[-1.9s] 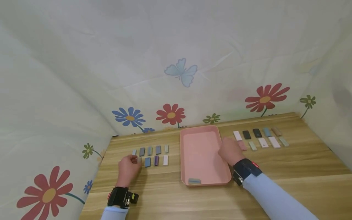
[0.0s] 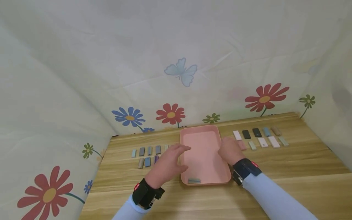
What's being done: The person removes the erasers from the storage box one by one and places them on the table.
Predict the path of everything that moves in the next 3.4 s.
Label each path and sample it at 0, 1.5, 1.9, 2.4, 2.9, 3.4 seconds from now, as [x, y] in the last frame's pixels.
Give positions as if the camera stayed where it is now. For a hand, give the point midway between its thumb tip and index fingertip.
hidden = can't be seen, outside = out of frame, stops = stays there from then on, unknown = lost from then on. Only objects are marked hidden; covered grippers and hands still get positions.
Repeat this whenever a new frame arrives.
gray-green eraser: [194, 181] [196, 178] [196, 177] [166, 151] [130, 151] hidden
left hand: [191, 156] [200, 178] [200, 176] [171, 150] [137, 150] unknown

